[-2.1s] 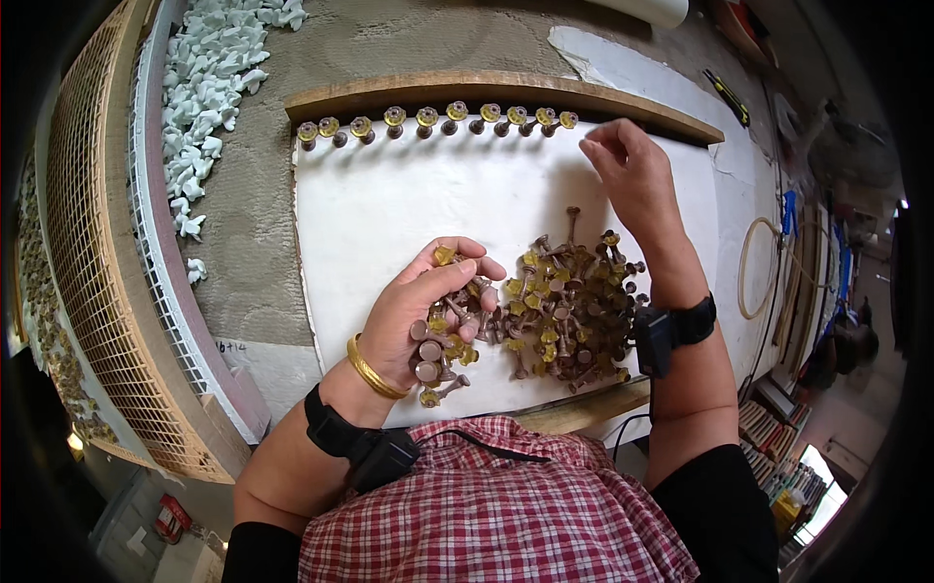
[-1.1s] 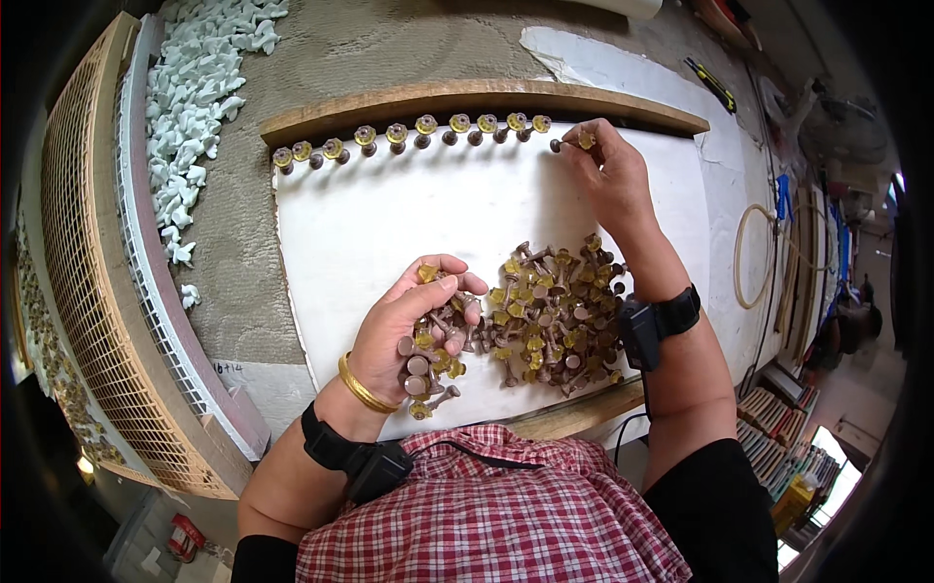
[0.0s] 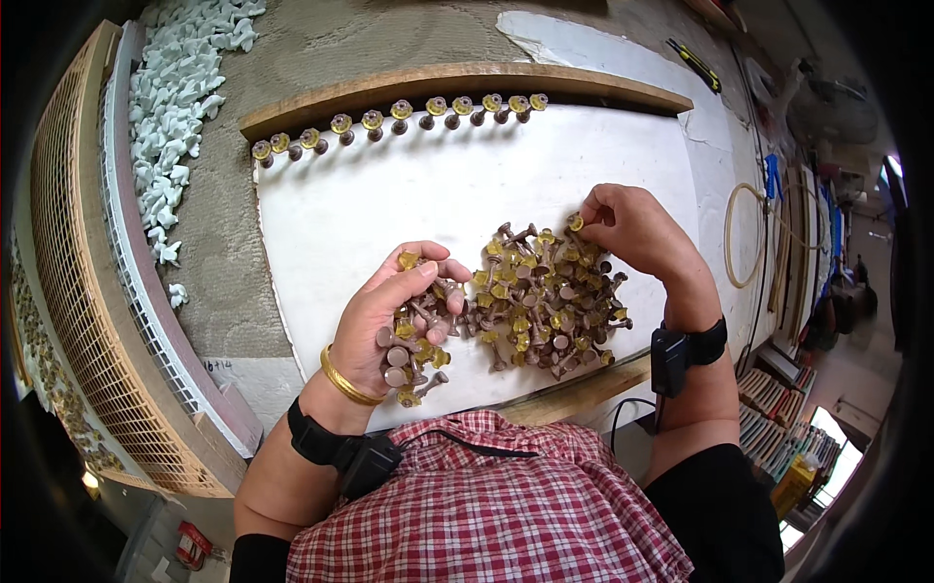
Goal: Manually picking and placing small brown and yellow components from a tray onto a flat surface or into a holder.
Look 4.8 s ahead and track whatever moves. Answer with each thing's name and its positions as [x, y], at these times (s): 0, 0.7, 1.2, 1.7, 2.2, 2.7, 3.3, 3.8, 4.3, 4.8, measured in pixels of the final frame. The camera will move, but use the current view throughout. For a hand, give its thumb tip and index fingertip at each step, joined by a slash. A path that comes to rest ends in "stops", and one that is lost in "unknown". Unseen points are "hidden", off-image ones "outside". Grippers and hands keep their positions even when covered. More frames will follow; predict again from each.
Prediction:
handful of brown and yellow pegs: [417, 329] [414, 330] [420, 331] [428, 336] [450, 329] [422, 335] [423, 336] [423, 336] [422, 334] [437, 333]
brown peg with yellow cap: [578, 222] [563, 104] stops
brown peg with yellow cap: hidden hidden hidden hidden [630, 175] [587, 108] stops
brown peg with yellow cap: hidden hidden hidden hidden hidden hidden hidden [584, 216] [601, 108] [599, 107]
left hand: [428, 261]/[442, 254] [424, 265]/[438, 253] [429, 268]/[445, 256] [445, 263]/[454, 257] [446, 248]/[467, 245] [426, 268]/[459, 255] [426, 273]/[459, 256] [431, 273]/[463, 257] [429, 270]/[460, 254] [447, 263]/[482, 253]
right hand: [590, 233]/[593, 224] [558, 113]/[565, 103] [569, 117]/[576, 103] [592, 226]/[582, 217] [620, 178]/[617, 178] [573, 121]/[578, 117] [588, 125]/[596, 114] [573, 230]/[569, 218] [590, 117]/[600, 119] [603, 133]/[615, 118]

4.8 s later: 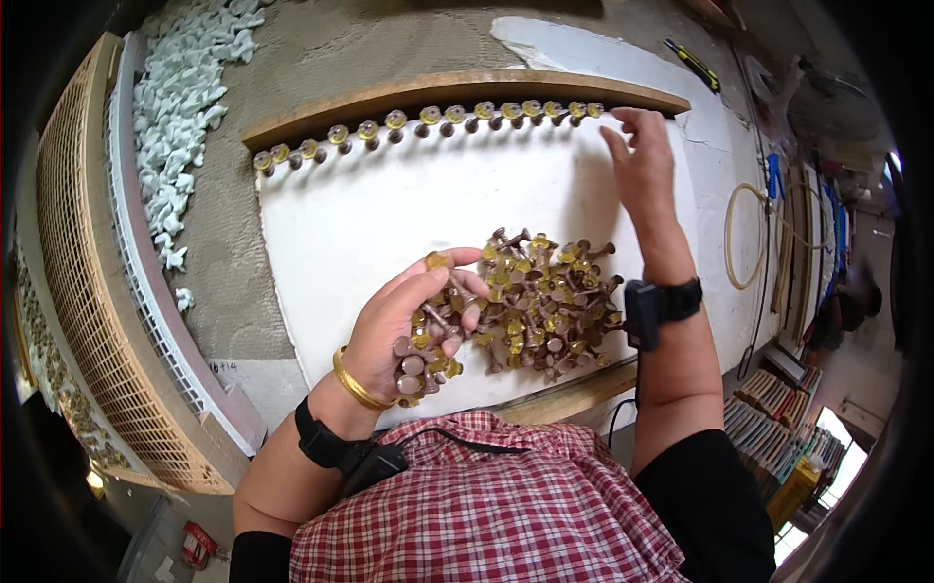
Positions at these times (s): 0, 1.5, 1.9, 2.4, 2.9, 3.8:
brown peg with yellow cap: hidden hidden hidden [604, 252] [639, 122] [631, 112]
left hand: [441, 267]/[477, 257] [452, 274]/[483, 256] [458, 279]/[484, 265] [449, 278]/[475, 264] unknown
right hand: [599, 136]/[610, 120] [598, 124]/[606, 124] [601, 130]/[613, 131] [601, 256]/[606, 249] [622, 125]/[621, 124] [588, 214]/[575, 206]

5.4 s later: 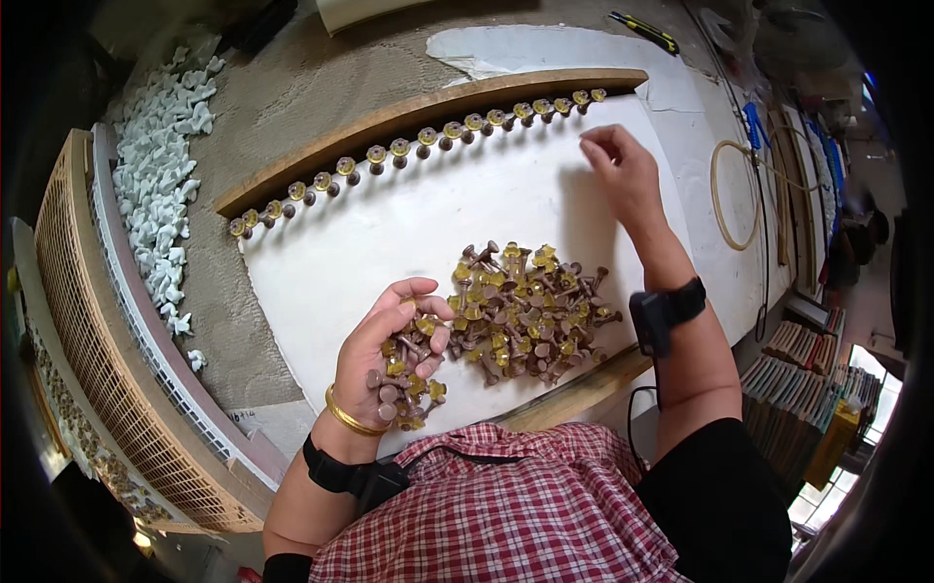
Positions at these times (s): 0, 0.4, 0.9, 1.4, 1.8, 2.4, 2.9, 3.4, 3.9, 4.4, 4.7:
handful of brown and yellow pegs: [409, 370] [410, 372] [410, 374] [408, 375] [413, 375] [401, 378] [408, 374] [413, 378] [408, 379] [398, 391] [387, 417]
brown peg with yellow cap: hidden [471, 254] [625, 117] [605, 97] stops
brown peg with yellow cap: hidden hidden hidden hidden hidden [476, 258] [483, 252] [630, 103] [616, 92] stops
left hand: [405, 305]/[429, 286] [408, 304]/[432, 285] [407, 306]/[432, 288] [403, 308]/[428, 290] [409, 311]/[433, 292] [399, 307]/[424, 288] [400, 310]/[423, 292] [409, 314]/[431, 296] [402, 314]/[423, 297] [390, 326]/[413, 304] [372, 362]/[393, 339]
right hand: [581, 144]/[584, 134] [487, 257]/[481, 240] [609, 126]/[607, 124] [591, 107]/[598, 106] [589, 105]/[596, 100] [535, 185]/[543, 182] [496, 247]/[488, 244] [617, 109]/[615, 107] [604, 103]/[609, 103] [589, 134]/[591, 121] [514, 256]/[480, 255]

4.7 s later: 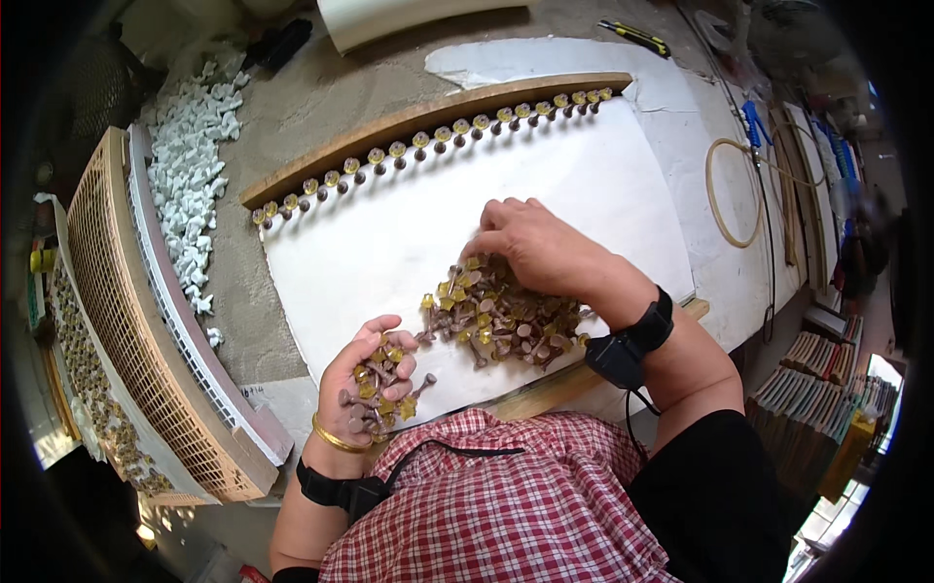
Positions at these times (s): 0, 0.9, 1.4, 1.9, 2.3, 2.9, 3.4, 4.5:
handful of brown and yellow pegs: [382, 391] [379, 415] [443, 447] [633, 363] [618, 300] [611, 234] stops
brown peg with yellow cap: hidden [500, 232] [557, 225] [662, 307] [648, 203] [614, 103] [609, 103] [619, 98]
left hand: [372, 339]/[393, 320] [368, 371]/[390, 356] [441, 395]/[452, 389] [655, 305]/[652, 305] [626, 236]/[624, 239] [608, 177]/[614, 167] [610, 177]/[608, 169] [607, 178]/[612, 181]
right hand: [508, 249]/[477, 248] [521, 235]/[524, 227] [557, 219]/[558, 219] [655, 296]/[651, 291] [647, 209]/[649, 204] [609, 109]/[609, 107] [603, 113]/[608, 105] [621, 123]/[622, 109]

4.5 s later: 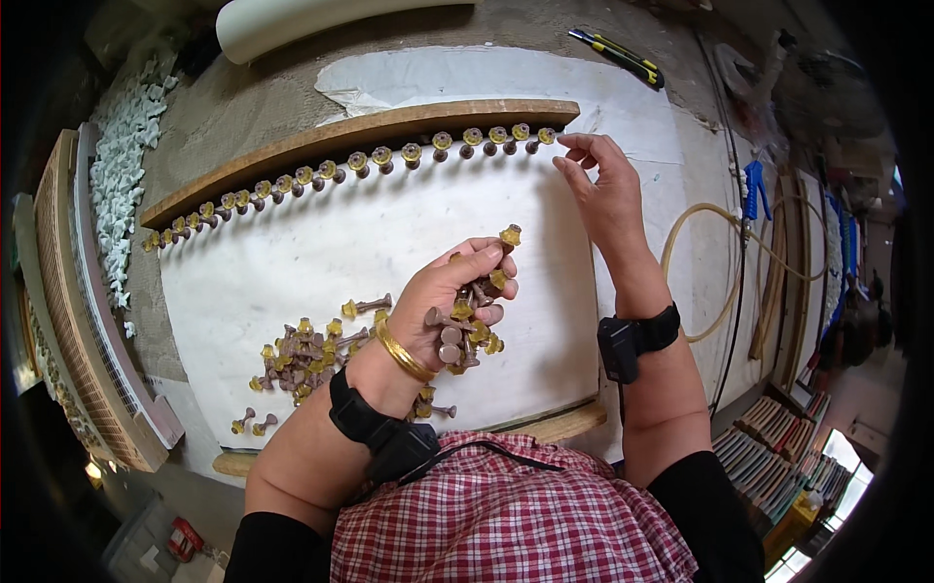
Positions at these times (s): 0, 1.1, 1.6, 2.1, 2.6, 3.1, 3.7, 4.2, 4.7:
brown peg with yellow cap: [473, 138] [473, 138] [455, 147] [469, 133] [465, 139] stops
brown peg with yellow cap: [509, 238] [468, 216] [475, 215] [481, 220] [480, 218] [492, 228] stops
left hand: [489, 247]/[501, 249] [455, 229]/[465, 228] [460, 232]/[471, 228] [463, 232]/[475, 231] [464, 233]/[475, 231] [476, 240]/[485, 239] [480, 245]/[489, 246] stops
right hand: [552, 166]/[558, 147] [478, 166]/[482, 151] [475, 156]/[476, 144] [474, 146]/[476, 143] [473, 154]/[479, 146] [572, 187]/[587, 188] [518, 147]/[509, 120] [498, 142]/[494, 124] [495, 145]/[485, 127]

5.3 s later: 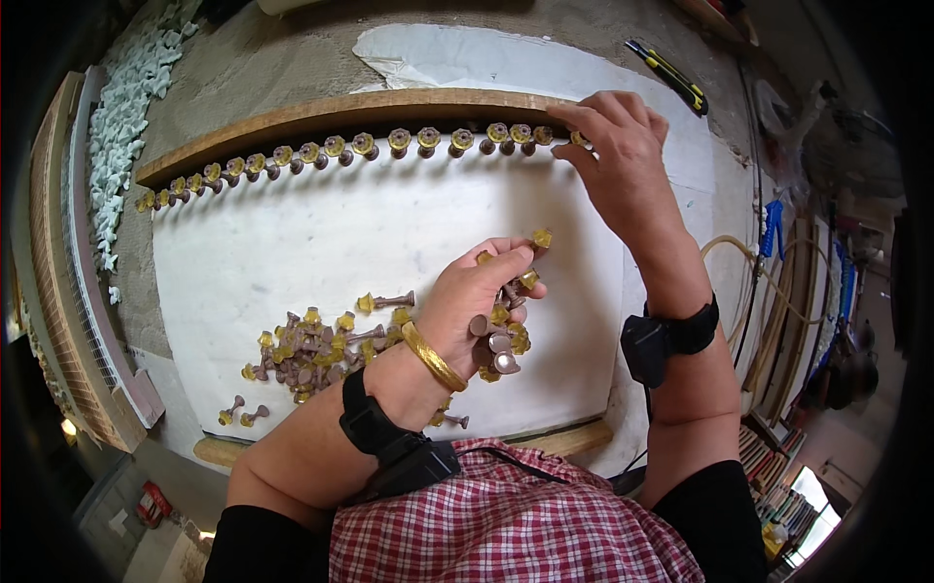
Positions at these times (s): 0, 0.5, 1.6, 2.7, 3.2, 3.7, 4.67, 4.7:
brown peg with yellow cap: [540, 239] [540, 239] [538, 239] [533, 255] [613, 153] [603, 145] stops
left hand: [523, 252]/[533, 252] [523, 252]/[528, 258] [523, 251]/[529, 255] [516, 249]/[525, 252] [507, 247]/[521, 243] [508, 246]/[519, 242] [496, 244]/[520, 243] [496, 243]/[521, 244]
right hand: [564, 145]/[559, 120] [581, 142]/[583, 123] [609, 145]/[609, 129] [541, 266]/[535, 241] [617, 162]/[618, 140] [616, 160]/[624, 138] [608, 194]/[619, 187] [608, 194]/[618, 188]

